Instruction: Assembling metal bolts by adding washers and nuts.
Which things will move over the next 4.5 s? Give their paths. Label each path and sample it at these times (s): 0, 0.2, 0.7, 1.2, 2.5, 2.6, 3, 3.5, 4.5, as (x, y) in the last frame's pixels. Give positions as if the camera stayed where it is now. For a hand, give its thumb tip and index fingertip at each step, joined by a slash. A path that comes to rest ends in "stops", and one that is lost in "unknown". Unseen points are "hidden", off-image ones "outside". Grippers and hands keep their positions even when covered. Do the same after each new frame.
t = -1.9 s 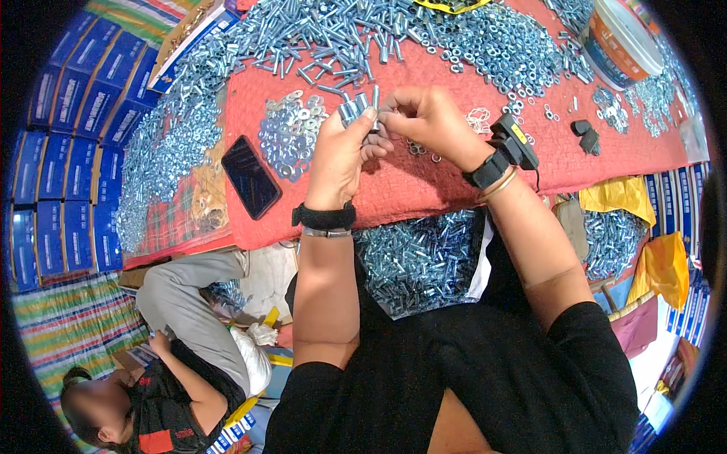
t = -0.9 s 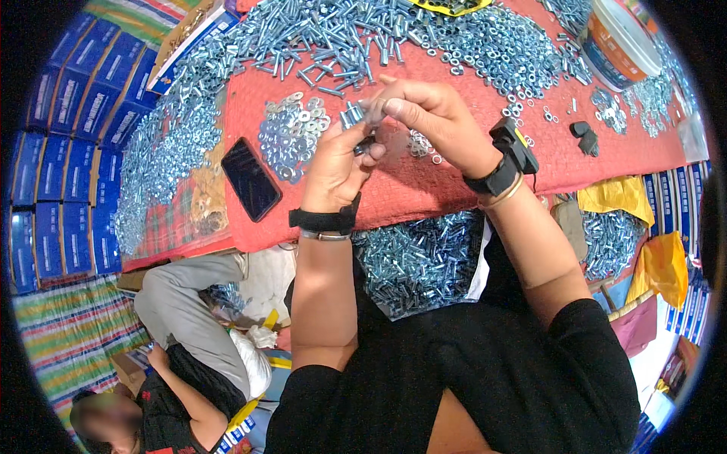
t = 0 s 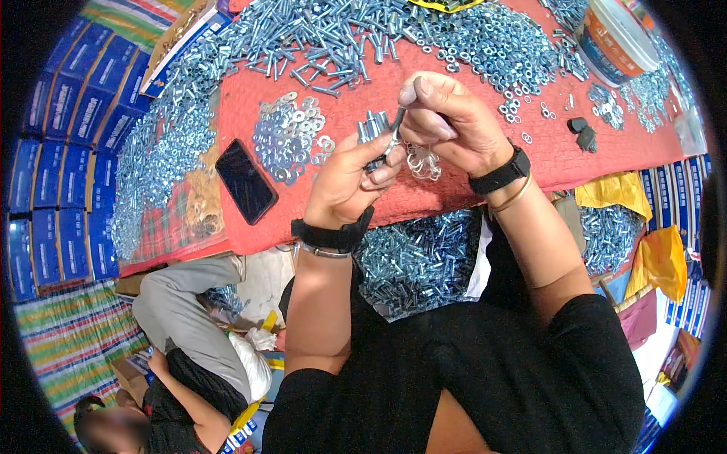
bunch of sleeved metal bolts: (375, 131) (369, 131) (366, 133) (376, 117) (324, 131) (322, 133) (315, 139) (307, 136) (294, 140)
tangled white string: (421, 160) (417, 160) (430, 164) (428, 146) (408, 140) (404, 142) (386, 142) (364, 142) (363, 150)
long bare metal bolt: hidden hidden hidden hidden hidden hidden (372, 70) (376, 128) (384, 139)
short metal sleeve: (400, 115) (398, 117) (412, 120) (426, 124) hidden hidden hidden hidden hidden
left hand: (383, 132)/(388, 141) (379, 134)/(388, 142) (381, 144)/(387, 146) (385, 122)/(390, 132) (339, 134)/(340, 140) (338, 136)/(338, 142) (329, 142)/(330, 148) (321, 137)/(325, 142) (308, 139)/(314, 142)
right hand: (424, 77)/(401, 98) (421, 80)/(400, 101) (416, 96)/(398, 114) (470, 84)/(453, 103) (380, 85)/(396, 80) (369, 85)/(388, 79) (375, 77)/(389, 71) (390, 132)/(396, 123) (406, 139)/(406, 130)

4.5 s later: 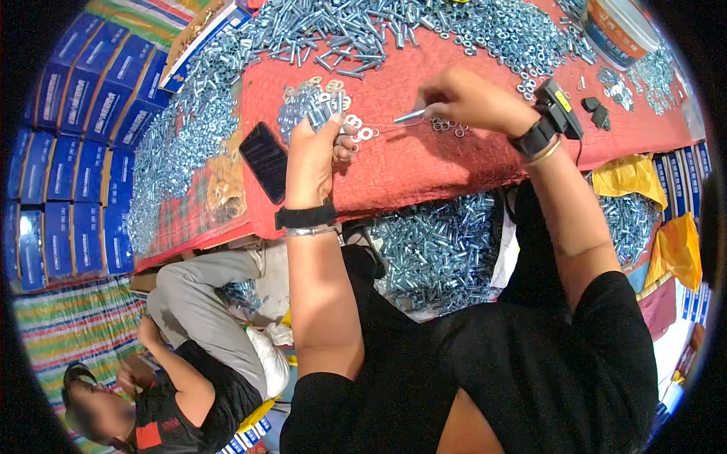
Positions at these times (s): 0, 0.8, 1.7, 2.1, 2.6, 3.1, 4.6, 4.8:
bunch of sleeved metal bolts: (324, 115) (339, 113) (314, 115) (323, 111) (332, 110) (336, 114) (337, 107) (332, 102)
tangled white string: (392, 125) (460, 106) (467, 100) (448, 95) (457, 94) (449, 97) (449, 90) (436, 94)
long bare metal bolt: (412, 115) (371, 130) (377, 100) (364, 134) (373, 93) (365, 139) (369, 90) (364, 103)
left hand: (338, 114)/(343, 118) (356, 116)/(357, 119) (331, 113)/(335, 116) (339, 109)/(340, 111) (349, 109)/(351, 114) (346, 117)/(343, 124) (352, 101)/(359, 104) (339, 101)/(347, 108)
right hand: (433, 114)/(433, 106) (383, 130)/(375, 124) (393, 100)/(394, 94) (381, 127)/(380, 130) (389, 93)/(391, 92) (384, 131)/(378, 125) (375, 103)/(374, 119) (374, 111)/(368, 130)

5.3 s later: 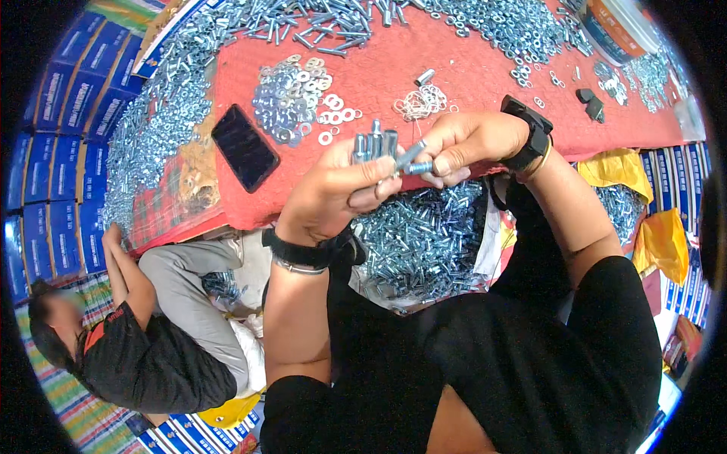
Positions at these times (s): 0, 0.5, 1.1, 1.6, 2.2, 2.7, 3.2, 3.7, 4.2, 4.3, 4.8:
bunch of sleeved metal bolts: (377, 148) (281, 129) (367, 95) (378, 99) (348, 98) (345, 97) (358, 103) (357, 94) (344, 85) (336, 88) (284, 87)
tangled white string: (421, 103) (439, 108) stops
long bare metal bolt: (421, 168) (517, 101) (442, 61) (451, 61) stops
small hex nut: hidden hidden hidden hidden hidden hidden hidden hidden (468, 30) (443, 42) hidden
left hand: (389, 159)/(400, 160) (286, 134)/(301, 137) (380, 101)/(384, 99) (399, 106)/(401, 103) (369, 101)/(371, 98) (365, 98)/(367, 94) (374, 110)/(376, 103) (373, 99)/(374, 96) (359, 87)/(364, 85) (352, 89)/(356, 88) (304, 87)/(309, 81)
right hand: (438, 171)/(434, 189) (534, 113)/(513, 125) (455, 44)/(460, 30) (397, 94)/(389, 86) (398, 57)/(389, 55) (392, 69)/(385, 64) (379, 103)/(386, 97) (447, 35)/(444, 26) (461, 33)/(462, 27) (448, 44)/(449, 35) (441, 85)/(435, 75)

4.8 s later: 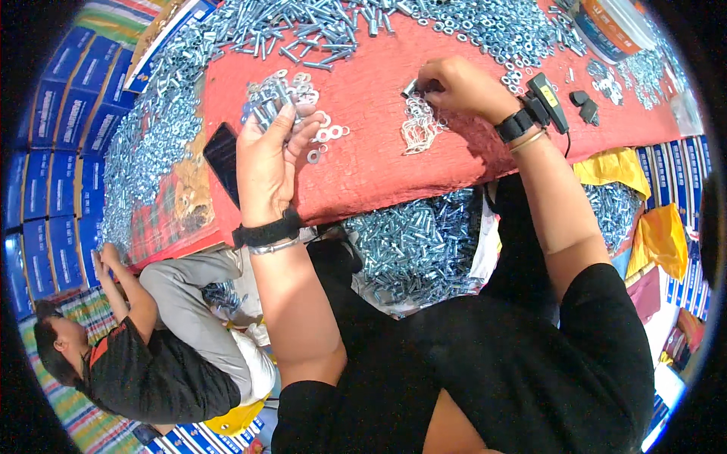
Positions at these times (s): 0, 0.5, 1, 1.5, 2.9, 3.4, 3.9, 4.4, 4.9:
bunch of sleeved metal bolts: (270, 109) (280, 126) (291, 127) (298, 124) (346, 108) (364, 111) (364, 112) (359, 114) (353, 111)
flat metal washer: hidden (318, 116) (302, 94) (315, 109) hidden hidden hidden hidden hidden
small hex nut: hidden hidden hidden hidden hidden (388, 90) (388, 95) (382, 108) (381, 95)
left hand: (289, 108)/(295, 100) (295, 121)/(301, 115) (305, 127)/(309, 116) (311, 122)/(316, 118) (360, 110)/(360, 107) (378, 114)/(379, 112) (379, 120)/(377, 116) (377, 123)/(374, 120) (370, 117)/(368, 115)
right hand: (430, 95)/(424, 85) (328, 117)/(331, 110) (312, 91)/(311, 89) (330, 113)/(328, 102) (425, 94)/(417, 84) (402, 93)/(394, 85) (398, 99)/(386, 86) (382, 98)/(383, 96) (385, 71)/(390, 91)

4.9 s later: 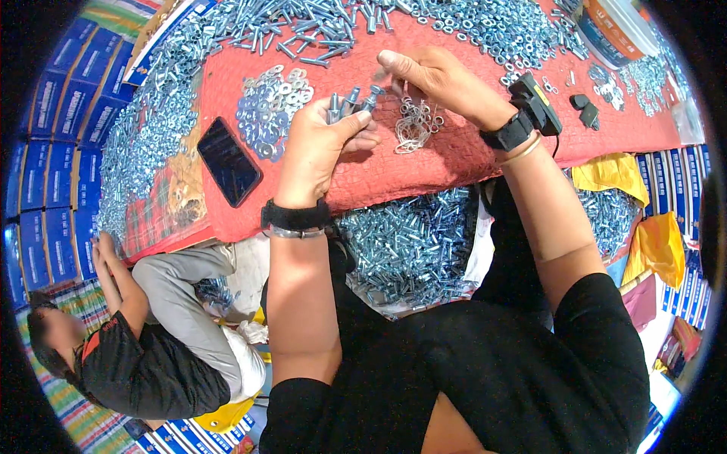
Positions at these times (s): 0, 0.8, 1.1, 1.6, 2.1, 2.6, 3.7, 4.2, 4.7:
bunch of sleeved metal bolts: (349, 107) (341, 109) (344, 109) (342, 112) (377, 161) (391, 195) (356, 114) stops
small hex nut: (377, 91) (368, 96) (369, 97) (367, 104) (407, 170) hidden hidden hidden hidden
left hand: (365, 113)/(363, 111) (358, 116)/(356, 114) (359, 117)/(357, 113) (357, 121)/(356, 122) (387, 176)/(388, 173) (399, 213)/(399, 211) (375, 119)/(379, 114) (374, 119)/(376, 115) (371, 115)/(371, 114)
right hand: (382, 66)/(387, 87) (392, 65)/(391, 105) (399, 57)/(392, 93) (441, 34)/(450, 37) (476, 40)/(479, 33) (472, 42)/(483, 38) (429, 94)/(420, 86) stops

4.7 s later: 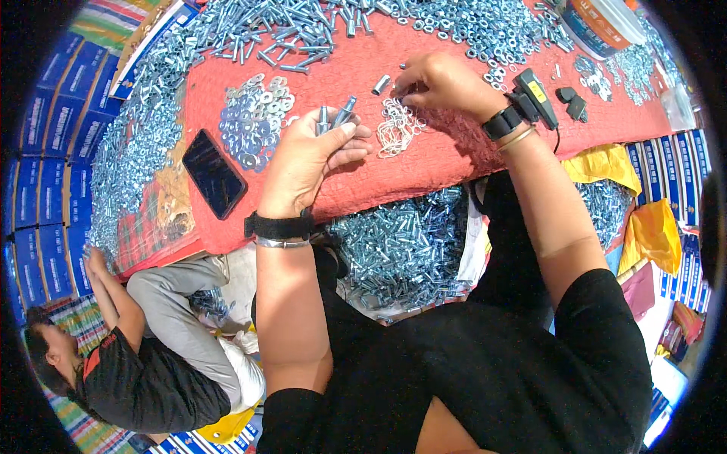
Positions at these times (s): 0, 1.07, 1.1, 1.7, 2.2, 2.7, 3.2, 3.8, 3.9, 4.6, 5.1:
bunch of sleeved metal bolts: (334, 118) (341, 119) (341, 119) (341, 121) (330, 118) (324, 117) (319, 116) (321, 119) (337, 152) (299, 114) (329, 105)
long bare metal bolt: (417, 69) (417, 69) (417, 69) (417, 69) (417, 69) (417, 69) (417, 69) (417, 69) (417, 69) (386, 70) (366, 99)
small hex nut: hidden hidden hidden (363, 102) (356, 103) (356, 99) (345, 99) (348, 110) (367, 154) hidden hidden
left hand: (352, 121)/(352, 120) (357, 120)/(357, 121) (358, 120)/(357, 122) (359, 122)/(362, 121) (343, 115)/(347, 116) (337, 112)/(337, 115) (332, 110)/(334, 113) (332, 117)/(335, 120) (340, 141)/(343, 139) (323, 111)/(329, 103) (359, 106)/(360, 110)
right hand: (409, 98)/(402, 89) (409, 102)/(400, 93) (408, 102)/(399, 93) (379, 105)/(365, 95) (362, 96)/(354, 89) (347, 86)/(356, 98) (366, 59)/(357, 90) (404, 31)/(402, 81) (434, 13)/(424, 58) (407, 77)/(408, 75) (392, 89)/(379, 88)

